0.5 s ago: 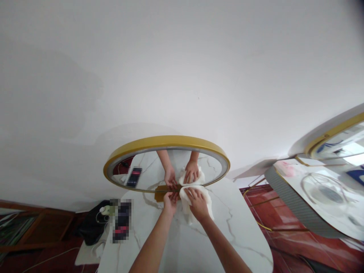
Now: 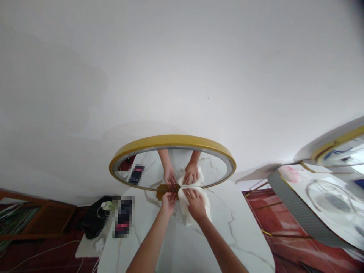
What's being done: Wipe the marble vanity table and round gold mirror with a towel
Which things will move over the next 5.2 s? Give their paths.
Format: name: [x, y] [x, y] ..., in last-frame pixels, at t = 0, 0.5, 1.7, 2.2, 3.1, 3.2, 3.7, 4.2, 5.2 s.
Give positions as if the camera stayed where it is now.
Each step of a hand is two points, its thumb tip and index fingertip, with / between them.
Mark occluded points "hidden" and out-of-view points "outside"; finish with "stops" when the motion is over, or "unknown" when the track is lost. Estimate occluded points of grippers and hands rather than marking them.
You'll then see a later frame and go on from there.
white towel: [193, 204] [190, 205] [196, 225] [199, 252] [189, 262] [188, 260] [179, 226] [190, 256] [180, 239]
right hand: [192, 203]/[184, 189] [188, 203]/[180, 190] [190, 220]/[184, 204] [192, 249]/[190, 228] outside/[191, 247] outside/[190, 247] [185, 231]/[180, 213] [198, 269]/[193, 247] [192, 251]/[187, 231]

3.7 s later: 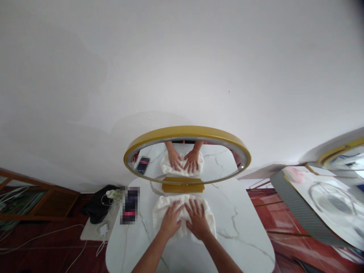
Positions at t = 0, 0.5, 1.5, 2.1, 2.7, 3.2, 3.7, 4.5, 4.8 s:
white towel: [184, 216] [193, 244] [185, 228] [185, 225] [187, 232] [186, 232] [183, 215] [185, 226] [184, 214]
left hand: [180, 222]/[184, 205] [186, 259]/[193, 234] [178, 238]/[184, 219] [177, 235]/[184, 214] [178, 243]/[185, 220] [176, 247]/[185, 221] [175, 228]/[182, 206] [179, 241]/[184, 217] [178, 225]/[183, 205]
right hand: [190, 221]/[185, 204] [201, 256]/[197, 236] [196, 239]/[192, 221] [198, 234]/[191, 215] [200, 242]/[194, 222] [198, 248]/[193, 223] [195, 228]/[189, 206] [197, 240]/[192, 217] [195, 225]/[190, 205]

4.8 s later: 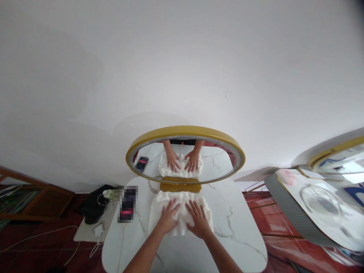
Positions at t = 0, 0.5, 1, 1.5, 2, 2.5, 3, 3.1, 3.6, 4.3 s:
white towel: [181, 213] [186, 237] [159, 240] [181, 241] [224, 245] [226, 217] [225, 193] [225, 188] [226, 195] [237, 240]
left hand: [175, 224]/[180, 204] [179, 256]/[185, 228] [151, 252]/[154, 231] [172, 255]/[172, 230] [213, 268]/[214, 236] [218, 225]/[221, 211] [218, 200]/[219, 190] [219, 197]/[219, 186] [218, 200]/[220, 190] unknown
right hand: [192, 224]/[187, 204] [199, 256]/[195, 231] [172, 258]/[168, 229] [194, 261]/[190, 232] [237, 264]/[233, 239] [232, 223]/[234, 208] [228, 197]/[230, 185] [227, 193]/[229, 181] [232, 199]/[232, 186] [244, 258]/[245, 234]

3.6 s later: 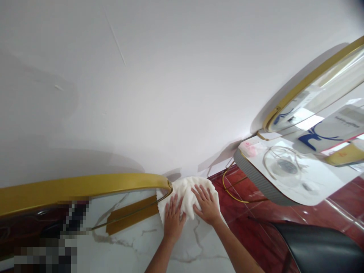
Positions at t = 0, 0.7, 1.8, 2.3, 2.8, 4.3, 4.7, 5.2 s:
white towel: [189, 202] [206, 259] [190, 205] [188, 198] [199, 235] [138, 263] [135, 263] outside
right hand: [196, 204]/[193, 189] outside/[213, 248] unknown

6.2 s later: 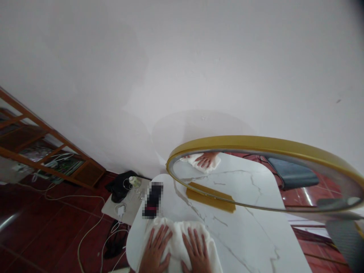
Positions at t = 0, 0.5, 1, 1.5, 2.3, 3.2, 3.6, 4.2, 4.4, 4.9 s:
white towel: [179, 249] [188, 243] [191, 238] [189, 221] [225, 248] [236, 231] [214, 225] [237, 236] [230, 234] [214, 226]
left hand: [167, 250]/[172, 233] [171, 214]/[174, 201] [181, 230]/[184, 218] [181, 205]/[183, 194] [215, 245]/[220, 233] [190, 210]/[193, 194] stops
right hand: [185, 259]/[184, 236] [195, 251]/[196, 230] [195, 239]/[201, 223] [190, 247]/[196, 226] [217, 243]/[224, 226] [236, 228]/[227, 206] [214, 223]/[206, 201] [236, 232]/[228, 209] [226, 228]/[220, 206] [209, 223]/[204, 201]

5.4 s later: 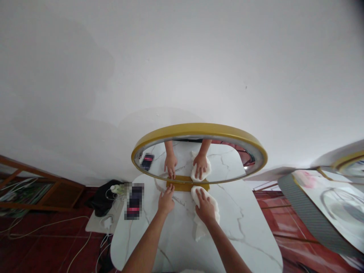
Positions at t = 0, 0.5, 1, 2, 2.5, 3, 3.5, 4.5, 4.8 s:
white towel: [205, 210] [190, 209] [208, 210] [214, 209] [193, 208] [200, 209] [203, 210] [218, 212] [217, 208]
left hand: [169, 202]/[174, 186] [169, 201]/[174, 186] [168, 202]/[174, 186] [169, 202]/[174, 186] [168, 202]/[174, 186] [168, 204]/[174, 186] [168, 204]/[174, 186] [186, 206]/[191, 190] [184, 207]/[190, 190]
right hand: [201, 207]/[197, 189] [186, 207]/[180, 189] [204, 205]/[201, 189] [209, 205]/[205, 189] [189, 206]/[184, 188] [196, 206]/[193, 188] [198, 206]/[194, 188] [211, 206]/[208, 191] [213, 200]/[208, 187]

